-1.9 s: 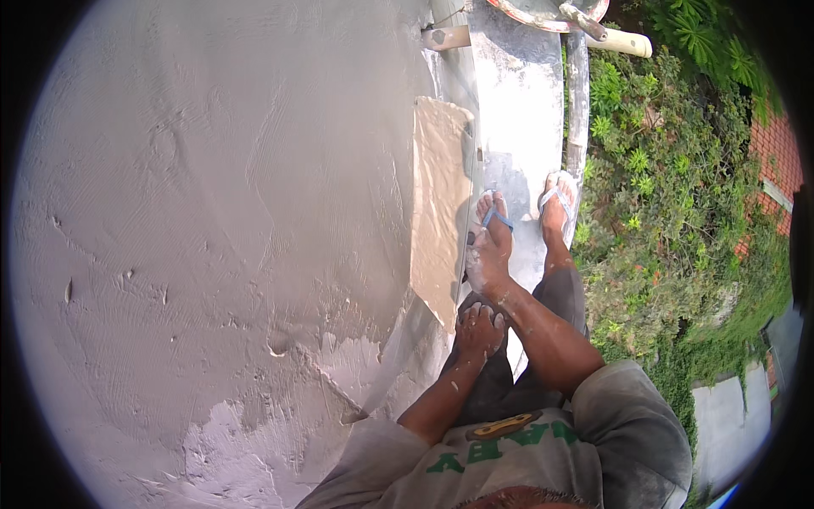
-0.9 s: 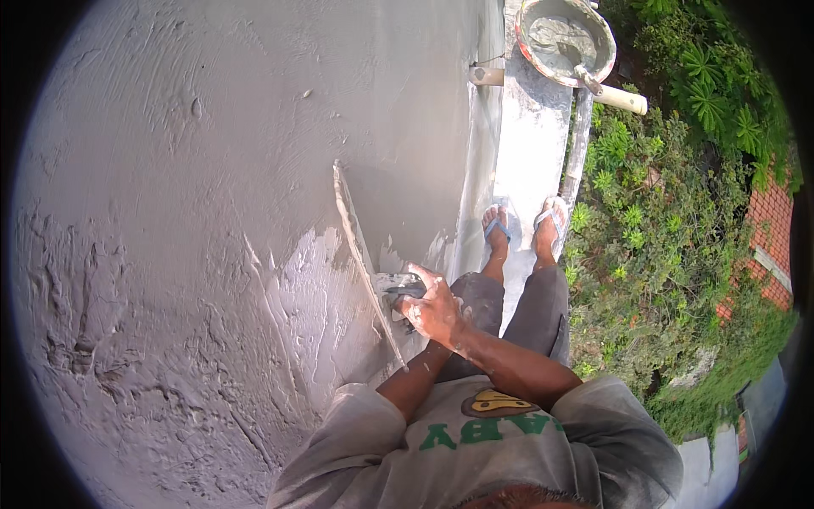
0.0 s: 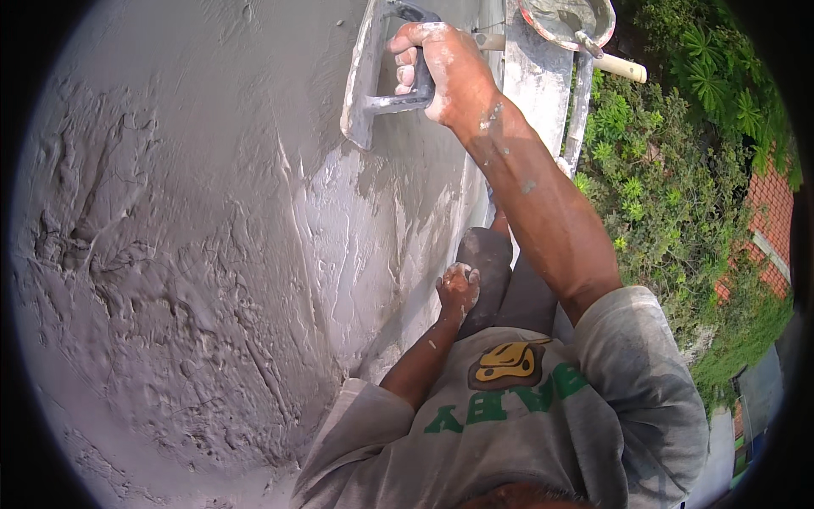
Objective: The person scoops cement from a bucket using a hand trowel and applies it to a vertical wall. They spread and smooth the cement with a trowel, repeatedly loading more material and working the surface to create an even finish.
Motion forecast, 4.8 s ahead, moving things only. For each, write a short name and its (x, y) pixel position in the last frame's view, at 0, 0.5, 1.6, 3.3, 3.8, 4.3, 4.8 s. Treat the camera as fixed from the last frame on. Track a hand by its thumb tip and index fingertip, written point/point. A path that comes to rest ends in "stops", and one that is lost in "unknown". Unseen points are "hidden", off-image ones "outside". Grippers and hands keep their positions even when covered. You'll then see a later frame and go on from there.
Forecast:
rectangular plastering float: (373, 57) (445, 188) (434, 107) (457, 102) (432, 102) (416, 188) outside
left hand: (474, 273)/(466, 272) (470, 278)/(462, 278) (468, 270)/(464, 271) (464, 269)/(461, 268) (471, 292)/(468, 292) (466, 264)/(461, 255) (465, 239)/(457, 242)
right hand: (405, 51)/(406, 52) (454, 193)/(454, 197) (445, 122)/(450, 123) (464, 119)/(464, 122) (446, 122)/(445, 98) (431, 221)/(417, 202) outside

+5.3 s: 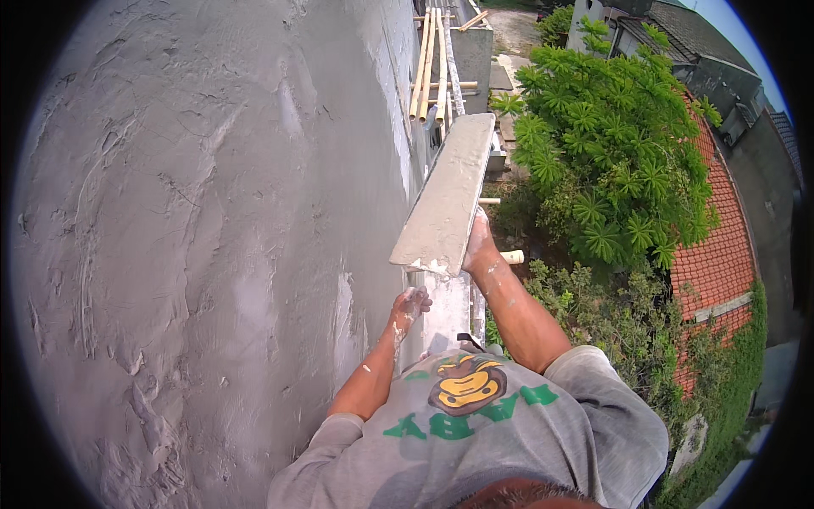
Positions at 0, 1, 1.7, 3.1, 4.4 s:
rectangular plastering float: (448, 195) (439, 228) (313, 203) (499, 226) (455, 281)
left hand: (421, 287)/(427, 292) (403, 324)/(406, 332) (396, 339)/(401, 343) (407, 322)/(407, 328) (440, 296)/(462, 312)
right hand: (462, 200)/(437, 198) (448, 231)/(451, 234) (323, 216)/(341, 222) (500, 235)/(500, 236) (456, 287)/(442, 296)

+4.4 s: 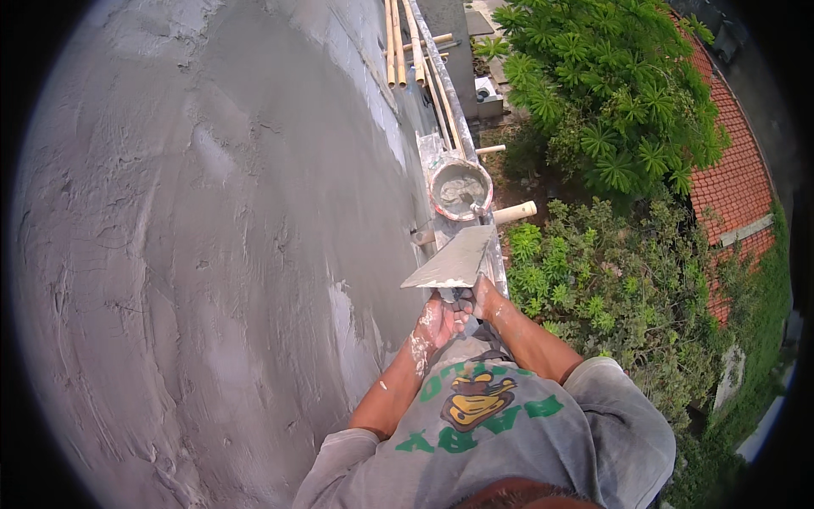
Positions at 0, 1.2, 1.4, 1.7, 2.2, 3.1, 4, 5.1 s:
rectangular plastering float: (455, 260) (445, 291) (443, 283) (459, 287) (458, 279) (437, 233) (447, 244) (433, 209)
left hand: (441, 280)/(467, 292) (435, 300)/(449, 302) (432, 294)/(445, 295) (442, 296)/(455, 296) (442, 286)/(453, 284) (428, 244)/(438, 240) (438, 249)/(442, 244) (447, 213)/(443, 204)
right hand: (459, 264)/(445, 277) (443, 380)/(442, 378) (449, 388)/(446, 390) (484, 375)/(482, 373) (526, 399)/(524, 398) (483, 206)/(487, 206) (476, 216)/(483, 219) (480, 224)/(479, 210)

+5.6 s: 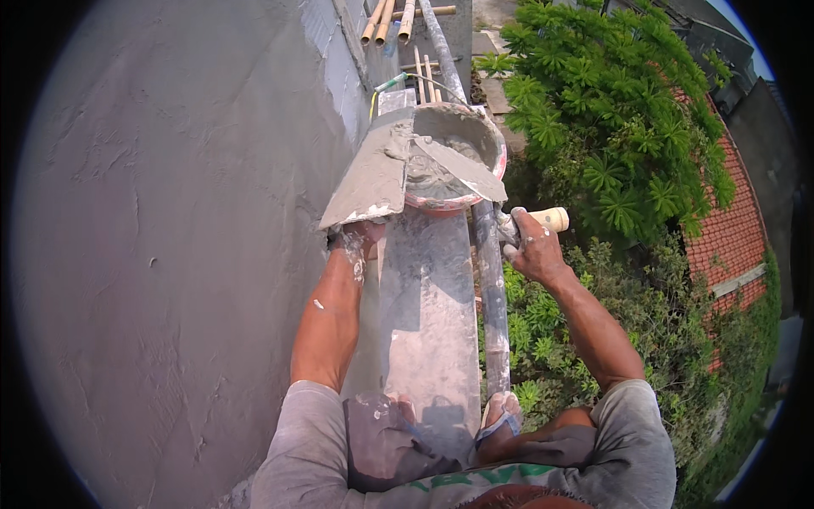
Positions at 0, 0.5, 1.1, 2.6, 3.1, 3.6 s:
rectangular plastering float: (374, 172) (396, 196) (375, 182) (380, 187) (369, 189) (355, 215)
pointed hand trowel: (467, 172) (440, 132) (451, 197) (455, 187) (482, 154) (427, 197)
left hand: (359, 180)/(378, 176) (383, 191)/(401, 186) (365, 185)/(383, 181) (360, 190)/(382, 188) (372, 187)/(394, 187) (385, 178)/(406, 188)
right hand: (510, 247)/(514, 216) (481, 161)/(465, 189) (515, 229)/(505, 247) (513, 236)/(512, 212) (507, 213)/(512, 198) (486, 242)/(484, 218)

